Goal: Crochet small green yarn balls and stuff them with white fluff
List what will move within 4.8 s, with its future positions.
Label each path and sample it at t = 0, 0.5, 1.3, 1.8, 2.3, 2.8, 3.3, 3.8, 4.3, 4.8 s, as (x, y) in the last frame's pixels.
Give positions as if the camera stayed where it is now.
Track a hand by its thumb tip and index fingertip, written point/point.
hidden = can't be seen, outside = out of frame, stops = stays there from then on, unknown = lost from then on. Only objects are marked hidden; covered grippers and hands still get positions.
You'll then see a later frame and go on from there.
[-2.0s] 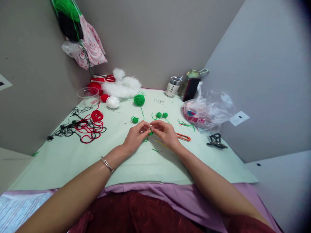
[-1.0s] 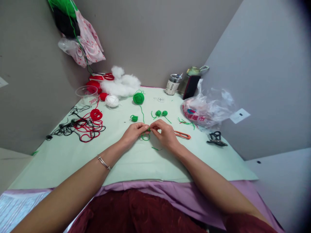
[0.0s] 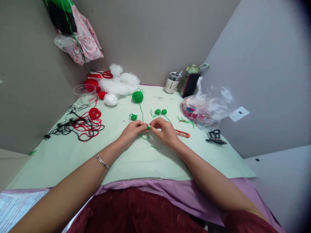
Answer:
orange thread snips: (181, 133) (181, 133) (181, 133) (181, 133) (181, 133) (176, 130) (172, 127) (159, 125) (166, 121) (163, 118)
right hand: (152, 128)/(151, 128) (152, 129)/(150, 126) (151, 127)/(150, 128) (151, 126)/(150, 129) (149, 127)/(150, 130) (159, 123)/(160, 125) (172, 124)/(169, 126) (155, 128)/(155, 128) (161, 122)/(164, 117) (157, 132)/(157, 131)

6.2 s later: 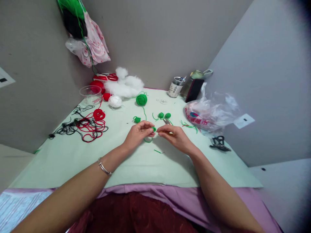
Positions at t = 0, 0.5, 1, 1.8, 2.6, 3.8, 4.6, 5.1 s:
small green crochet ball: (154, 129) (153, 138) (151, 146) (150, 150) (152, 155) (152, 157) stops
yellow-handled crochet hook: (167, 133) (169, 132) (164, 146) (187, 158) (188, 155) (188, 159) (188, 158) (184, 148)
left hand: (156, 129)/(153, 127) (154, 135)/(152, 134) (156, 149)/(150, 144) (153, 147)/(152, 148) (156, 150)/(153, 155) (156, 150)/(154, 157) (159, 154)/(155, 156) (158, 152)/(156, 156)
right hand: (159, 133)/(156, 134) (161, 133)/(158, 130) (152, 145)/(154, 147) (172, 150)/(166, 148) (170, 152)/(166, 151) (169, 154)/(166, 153) (170, 152)/(168, 151) (173, 146)/(169, 147)

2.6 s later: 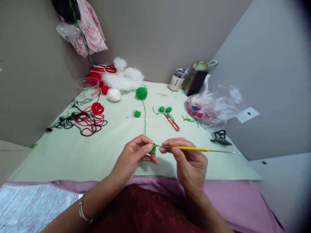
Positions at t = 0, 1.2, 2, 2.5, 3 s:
yellow-handled crochet hook: (193, 149) (193, 153) (193, 151) (188, 141) (190, 141)
right hand: (172, 146)/(168, 144) (171, 148)/(168, 147) (172, 146)/(170, 145) (174, 140)/(170, 140) (177, 140)/(173, 141)

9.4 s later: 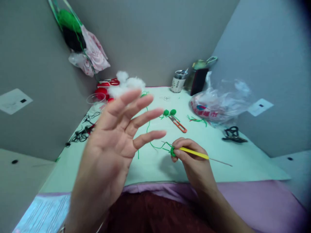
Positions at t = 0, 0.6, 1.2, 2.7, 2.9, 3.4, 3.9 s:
small green crochet ball: (173, 152) (176, 150) (168, 143) (166, 144) (166, 145) (168, 146) (170, 152)
yellow-handled crochet hook: (194, 153) (205, 159) (193, 157) (190, 148) (191, 148) (193, 149) (194, 146)
right hand: (173, 150)/(175, 149) (177, 148)/(177, 151) (171, 145)/(172, 146) (168, 143)/(169, 142) (171, 143)/(170, 142) (172, 144)/(169, 143) (176, 145)/(172, 145)

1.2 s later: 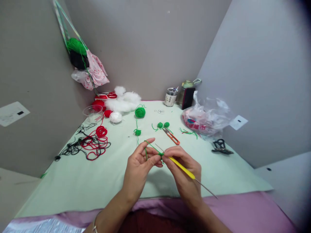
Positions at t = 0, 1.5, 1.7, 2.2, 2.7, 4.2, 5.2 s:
small green crochet ball: (161, 155) (159, 156) (159, 157) (162, 158) (163, 164) (159, 160) (157, 162)
yellow-handled crochet hook: (183, 168) (181, 160) (182, 160) (183, 161) (184, 158) (183, 154) (190, 161)
left hand: (162, 154)/(155, 140) (159, 152)/(159, 142) (159, 152)/(159, 143) (163, 155)/(155, 140) (165, 164)/(152, 136) (162, 160)/(148, 139) (160, 161)/(146, 137)
right hand: (164, 157)/(164, 158) (161, 155)/(162, 154) (164, 155)/(163, 154) (164, 156)/(162, 156) (169, 157)/(165, 158) (173, 153)/(167, 154) (175, 159)/(166, 159)

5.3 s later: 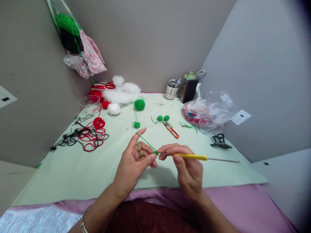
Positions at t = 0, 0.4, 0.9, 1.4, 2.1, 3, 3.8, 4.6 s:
yellow-handled crochet hook: (192, 157) (180, 181) (188, 151) (187, 165) (187, 146) (189, 167) (177, 178) (189, 147)
left hand: (159, 153)/(145, 129) (164, 154)/(147, 130) (160, 151)/(155, 133) (158, 151)/(160, 139) (160, 152)/(158, 138) (160, 154)/(154, 137) (160, 151)/(159, 141) (158, 153)/(157, 140)
right hand: (175, 154)/(166, 154) (162, 164)/(153, 158) (173, 149)/(165, 151) (168, 155)/(161, 151) (177, 146)/(169, 149) (166, 160)/(158, 158) (162, 158)/(155, 155) (177, 148)/(167, 150)

